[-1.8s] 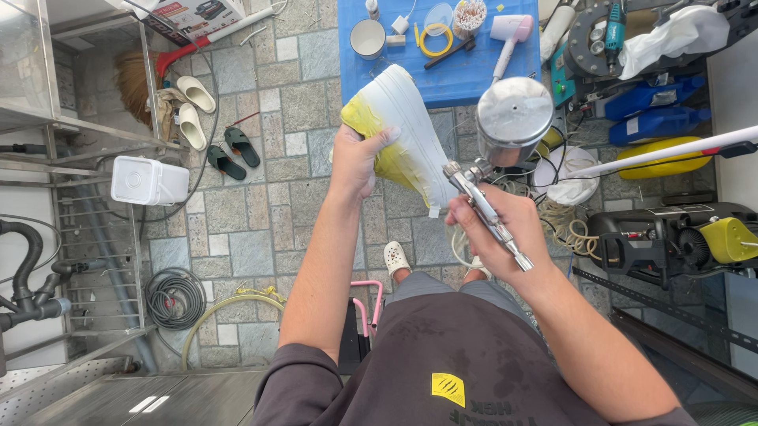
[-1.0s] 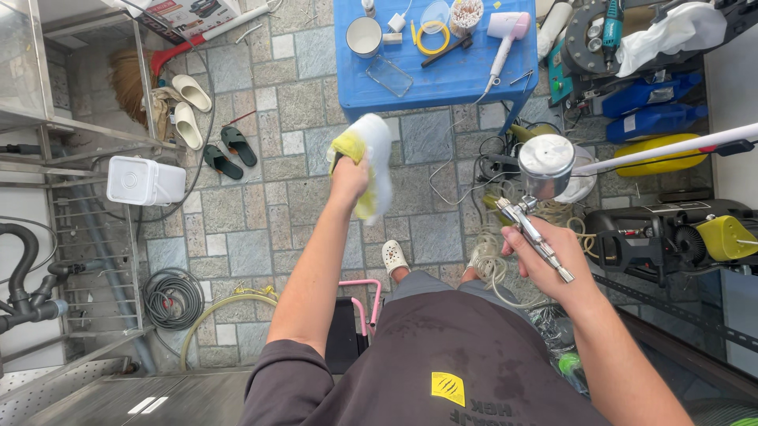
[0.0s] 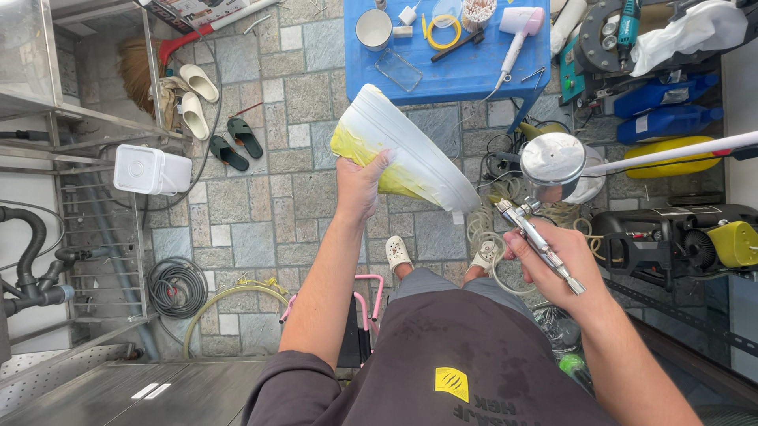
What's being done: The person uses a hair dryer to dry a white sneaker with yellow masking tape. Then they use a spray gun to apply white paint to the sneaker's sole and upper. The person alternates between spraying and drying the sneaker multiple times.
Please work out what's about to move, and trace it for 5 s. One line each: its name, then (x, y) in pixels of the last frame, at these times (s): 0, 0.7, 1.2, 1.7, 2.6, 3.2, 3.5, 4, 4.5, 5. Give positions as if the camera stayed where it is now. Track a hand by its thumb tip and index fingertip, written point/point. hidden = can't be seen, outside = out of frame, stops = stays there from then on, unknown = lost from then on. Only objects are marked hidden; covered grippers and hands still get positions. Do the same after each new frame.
white sneaker with yellow masking tape: (400, 151) (396, 138) (402, 137) (407, 143) (415, 148) (413, 147) (410, 144) (405, 135) (401, 131) (397, 135)
metal spray gun with paint cup: (528, 207) (469, 176) (475, 181) (548, 165) (517, 187) (505, 185) (482, 175) (538, 184) (497, 164) (574, 182)
left hand: (391, 154)/(384, 134) (408, 150)/(402, 134) (408, 146)/(404, 131) (394, 146)/(388, 125) (413, 159)/(404, 140) (414, 160)/(406, 142) (418, 160)/(411, 142) (399, 143)/(387, 122) (396, 139)/(381, 119) (373, 136)/(363, 118)
right hand: (509, 238)/(510, 251) (443, 207)/(441, 202) (458, 208)/(466, 221) (517, 202)/(513, 203) (506, 222)/(519, 231) (492, 218)/(503, 226) (469, 207)/(476, 212) (520, 214)/(537, 229) (483, 195)/(496, 211) (549, 210)/(552, 220)

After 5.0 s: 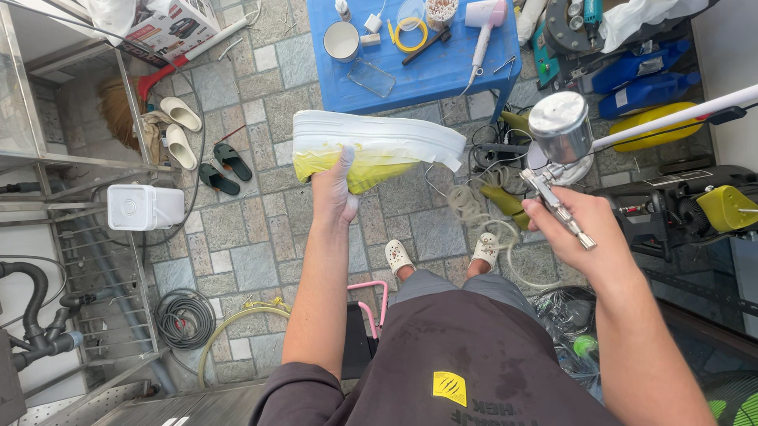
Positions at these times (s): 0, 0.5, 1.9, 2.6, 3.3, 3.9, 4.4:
white sneaker with yellow masking tape: (374, 146) (375, 149) (368, 154) (376, 153) (378, 153) (378, 156) (383, 158)
metal spray gun with paint cup: (550, 175) (471, 179) (466, 179) (450, 178) (450, 174) (455, 175) (614, 206)
left hand: (349, 149)/(339, 132) (400, 176)/(383, 155) (341, 107)/(370, 122) (342, 126)/(367, 125) (344, 129)/(371, 130) (339, 132)/(369, 133) (325, 124)/(359, 123)
right hand: (528, 205)/(533, 215) (463, 213)/(477, 223) (457, 213)/(472, 215) (434, 206)/(445, 224) (435, 204)/(443, 218) (439, 207)/(445, 219) (579, 228)/(573, 218)

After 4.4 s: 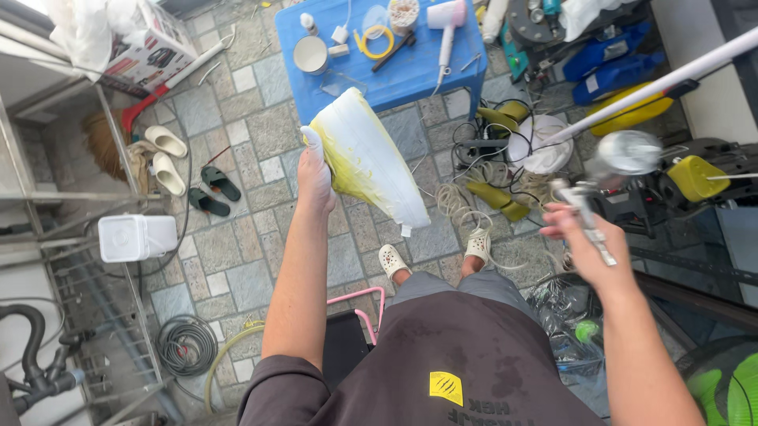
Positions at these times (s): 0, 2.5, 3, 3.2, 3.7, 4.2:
white sneaker with yellow masking tape: (367, 161) (426, 144) (433, 143) (424, 132) (434, 119) (452, 131)
metal spray gun with paint cup: (592, 189) hidden hidden hidden hidden outside
left hand: (307, 132)/(341, 129) (373, 208)/(381, 181) (380, 202)/(389, 175) (379, 195)/(383, 164) (387, 186)/(390, 154) (394, 166)/(407, 143)

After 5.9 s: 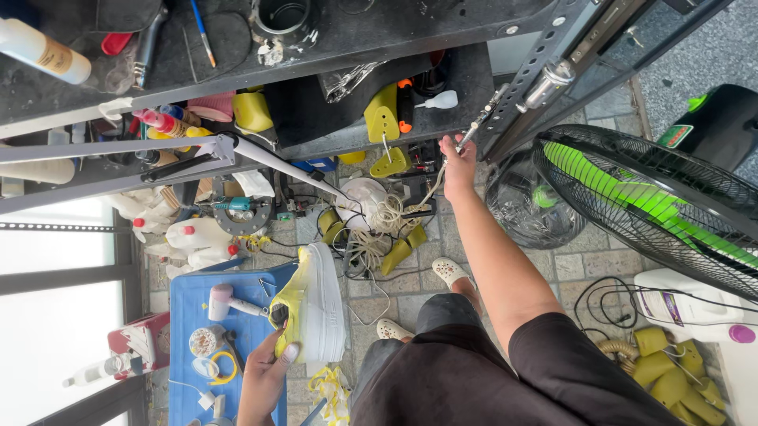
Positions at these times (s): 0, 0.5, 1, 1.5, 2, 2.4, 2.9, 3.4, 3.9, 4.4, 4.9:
white sneaker with yellow masking tape: (310, 306) (255, 418) outside outside outside outside outside outside outside outside outside
metal spray gun with paint cup: (503, 101) (461, 144) hidden hidden hidden hidden hidden hidden hidden hidden hidden
pink and white hair dryer: (224, 303) (224, 303) (224, 303) (226, 302) (209, 409) outside outside outside outside outside outside
left hand: (296, 349)/(295, 327) outside outside outside outside outside outside outside outside outside outside
right hand: (447, 138)/(456, 136) (392, 254)/(409, 237) (287, 320)/(277, 319) (267, 295)/(258, 293) (265, 367)/(252, 355) outside/(235, 424) outside outside outside outside outside

